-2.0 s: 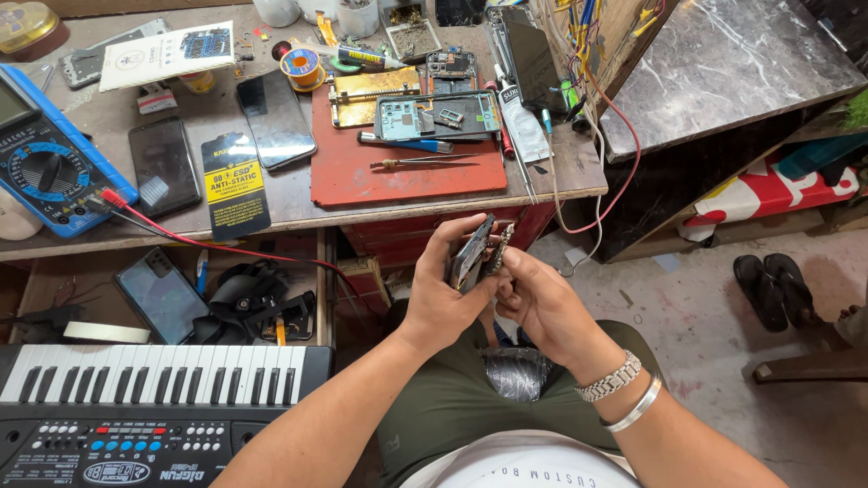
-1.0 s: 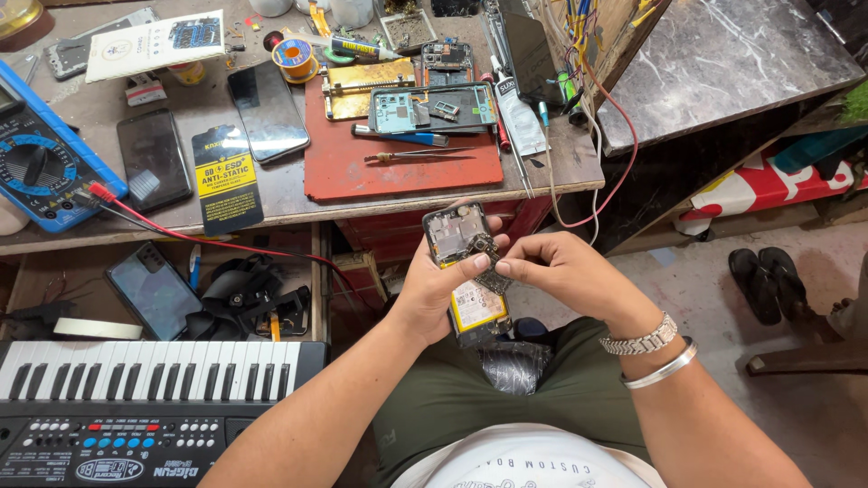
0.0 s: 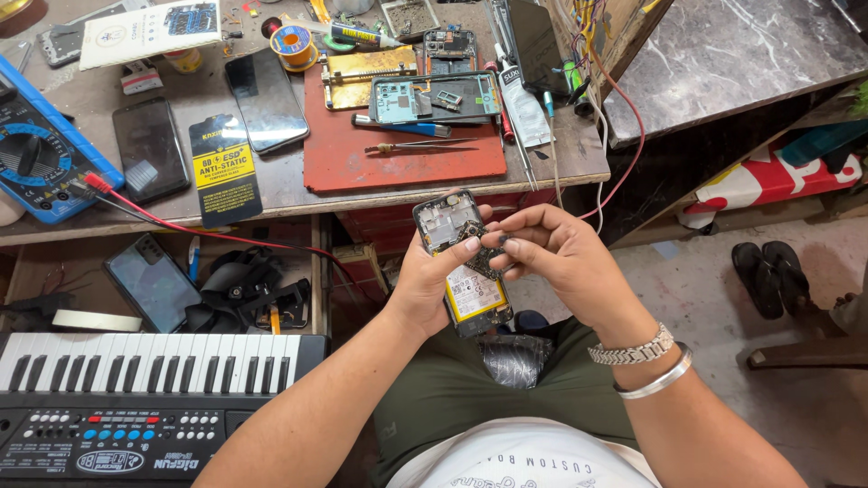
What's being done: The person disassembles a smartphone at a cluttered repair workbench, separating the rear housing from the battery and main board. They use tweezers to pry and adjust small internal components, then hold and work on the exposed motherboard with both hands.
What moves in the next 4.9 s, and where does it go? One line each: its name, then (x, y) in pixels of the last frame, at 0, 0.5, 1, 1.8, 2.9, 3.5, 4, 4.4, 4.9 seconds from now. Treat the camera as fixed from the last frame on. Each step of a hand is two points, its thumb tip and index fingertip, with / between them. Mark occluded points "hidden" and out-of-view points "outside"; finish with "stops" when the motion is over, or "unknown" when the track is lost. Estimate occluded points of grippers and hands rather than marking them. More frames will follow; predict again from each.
smartphone motherboard: (483, 253) (483, 250) (478, 251) (483, 254) (490, 263) (490, 264) (500, 255) (507, 246) (504, 249)
left hand: (475, 243)/(478, 209) (476, 243)/(457, 191) (478, 243)/(454, 189) (486, 253)/(466, 192) (489, 255)/(475, 196) stops
right hand: (513, 243)/(505, 229) (506, 237)/(506, 225) (498, 250)/(494, 236) (494, 254)/(505, 218) (509, 257)/(511, 221) (503, 259)/(516, 228) (517, 253)/(539, 218) (525, 241)/(529, 211) (525, 242)/(525, 219)

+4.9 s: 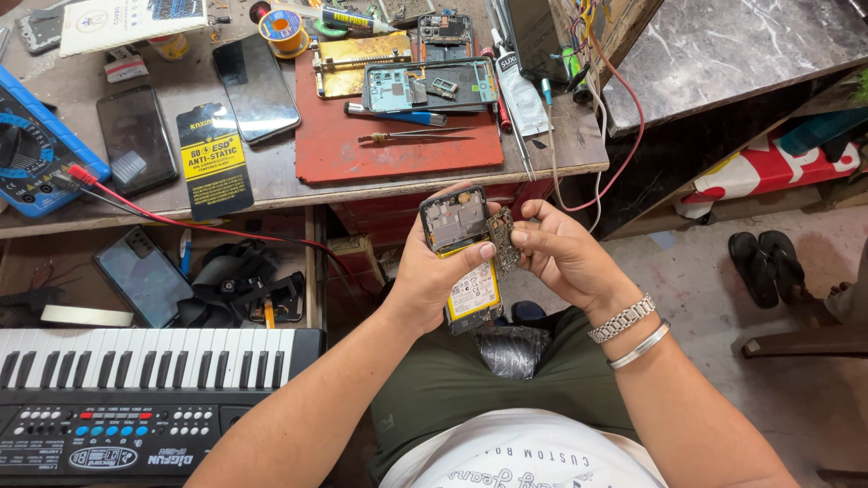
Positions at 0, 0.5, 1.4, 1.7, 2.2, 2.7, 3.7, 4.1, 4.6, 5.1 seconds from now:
right hand: (523, 233)/(522, 210) (520, 234)/(522, 213) (515, 235)/(520, 221) (516, 236)/(519, 224) (515, 235)/(516, 225) (515, 238)/(520, 222) (513, 236)/(523, 222) (515, 234)/(531, 218) (528, 229)/(527, 209) (548, 220)/(534, 219)

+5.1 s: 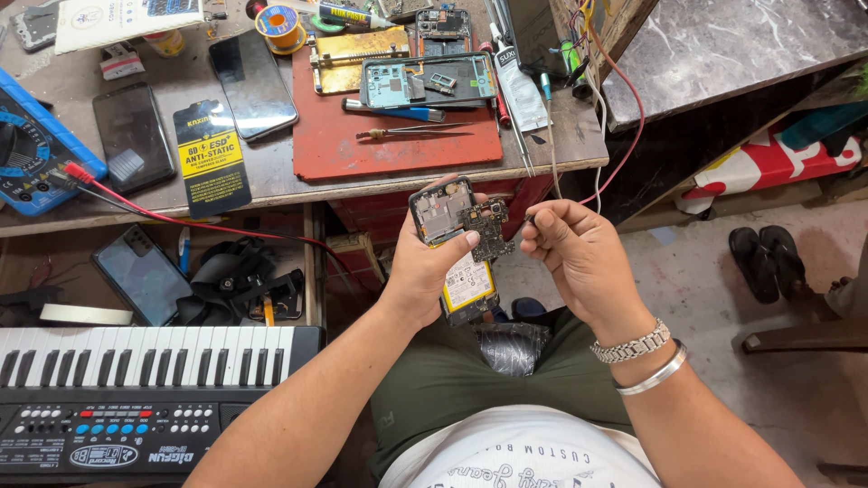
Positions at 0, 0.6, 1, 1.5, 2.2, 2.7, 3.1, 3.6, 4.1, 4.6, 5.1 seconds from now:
opened smartphone with yellow-edged battery: (456, 251) (455, 250) (458, 255) (474, 271) (461, 258) stops
left hand: (478, 239)/(457, 180) (477, 238)/(458, 179) (481, 241)/(462, 182) (464, 215)/(491, 212) (468, 238)/(481, 199) (469, 238)/(453, 179) (459, 224)/(470, 188) (463, 230)/(482, 194) (467, 235)/(468, 186) (471, 236)/(463, 183) (469, 235)/(449, 179)
right hand: (547, 216)/(534, 215) (543, 222)/(537, 214) (517, 223)/(517, 213) (528, 230)/(534, 220) (516, 258)/(516, 252) (506, 253)/(507, 236) (495, 247)/(495, 230) (511, 243)/(505, 227) (496, 253)/(495, 235) stops

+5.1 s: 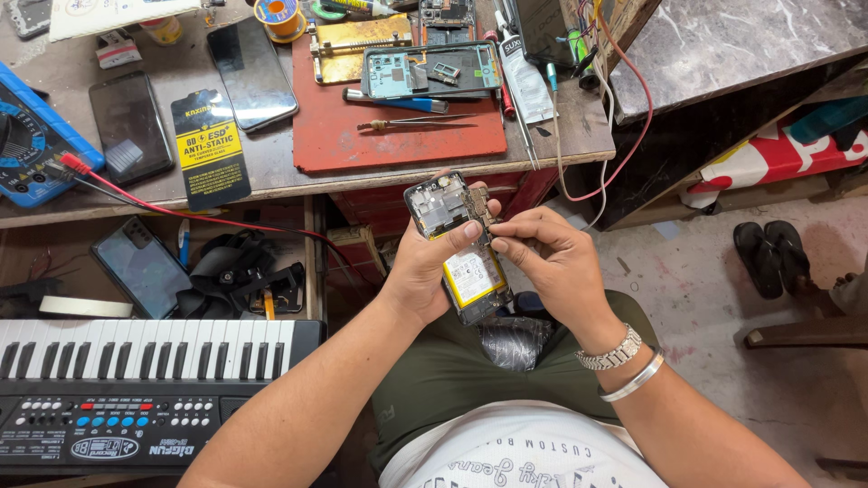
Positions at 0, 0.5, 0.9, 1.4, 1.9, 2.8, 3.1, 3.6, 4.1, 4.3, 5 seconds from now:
left hand: (471, 229)/(452, 172) (473, 226)/(458, 176) (474, 226)/(454, 175) (476, 227)/(457, 177) (475, 228)/(454, 177) (477, 227)/(450, 176) (476, 227)/(449, 176) (473, 231)/(442, 179) (466, 222)/(457, 191) (465, 222)/(452, 190) (469, 225)/(438, 176)
right hand: (496, 247)/(494, 231) (500, 243)/(495, 228) (497, 243)/(494, 228) (497, 243)/(493, 230) (498, 244)/(494, 231) (498, 243)/(492, 229) (494, 246)/(491, 230) (495, 249)/(497, 229) (493, 233)/(489, 216) stops

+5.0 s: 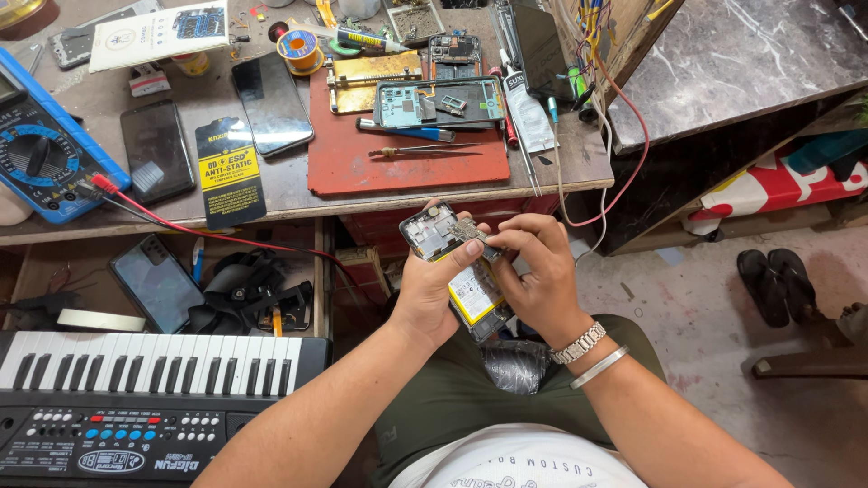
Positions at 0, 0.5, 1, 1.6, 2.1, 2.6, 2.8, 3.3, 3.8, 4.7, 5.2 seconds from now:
opened smartphone with yellow-edged battery: (457, 272) (454, 263) (447, 248) (442, 245) (443, 245) (429, 222) (424, 220) (458, 255) (463, 271) (471, 280) (463, 268)
smartphone motherboard: (473, 239) (475, 233) (460, 212) (465, 213) (468, 218) (478, 207) (479, 206) (477, 211) (474, 219) (491, 232) (497, 225)
left hand: (474, 248)/(445, 200) (465, 241)/(441, 189) (440, 216)/(429, 178) (434, 212)/(434, 183) (435, 210)/(426, 174) (481, 235)/(421, 177) (486, 238)/(421, 175) (457, 234)/(455, 177) (438, 227)/(481, 202) (455, 233)/(500, 220) (458, 246)/(469, 189)
right hand: (500, 256)/(495, 240) (493, 257)/(499, 213) (474, 178)/(477, 170) (499, 217)/(507, 182) (506, 212)/(508, 192) (511, 208)/(520, 191) (511, 211)/(517, 194) (514, 218)/(520, 201) (509, 215)/(515, 170) (496, 221)/(487, 180) (524, 239)/(530, 224)

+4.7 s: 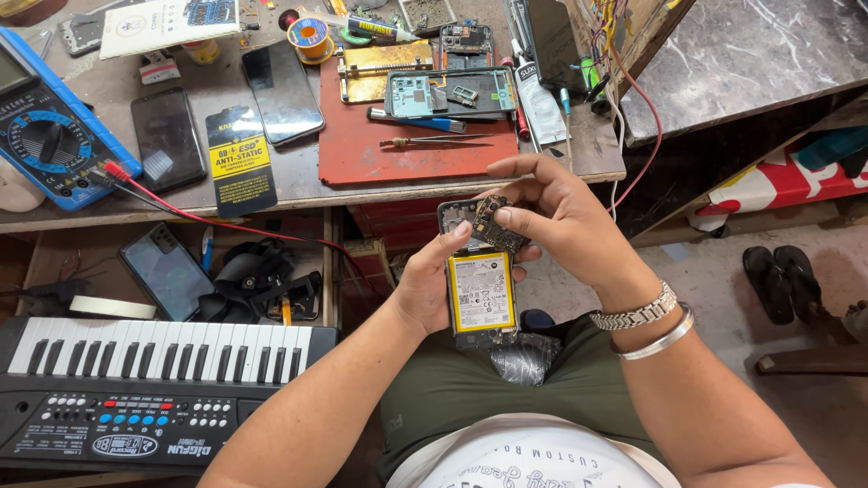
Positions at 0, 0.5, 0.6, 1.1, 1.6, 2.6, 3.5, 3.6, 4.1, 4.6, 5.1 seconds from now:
opened smartphone with yellow-edged battery: (477, 272) (469, 261) (470, 261) (464, 256) (465, 257) (468, 260) (452, 248) (450, 249) (430, 249) (416, 251) (448, 246)
smartphone motherboard: (498, 225) (504, 217) (500, 224) (487, 234) (486, 240) (487, 241) (465, 217) (464, 217) (442, 219) (433, 229) (462, 213)
left hand: (462, 226)/(507, 213) (465, 239)/(476, 182) (465, 242)/(477, 181) (468, 243)/(468, 175) (485, 256)/(472, 174) (486, 255)/(472, 177) (453, 227)/(443, 167) (451, 225)/(439, 163) (430, 232)/(421, 167) (429, 245)/(418, 171) (463, 230)/(438, 164)
right hand: (503, 214)/(495, 172) (531, 232)/(538, 217) (521, 242)/(530, 229) (531, 242)/(523, 229) (509, 262)/(509, 250) (509, 262)/(509, 246) (532, 231)/(534, 223) (548, 217)/(552, 209) (624, 205)/(626, 198) (715, 260)/(686, 255) (578, 258)/(577, 236)

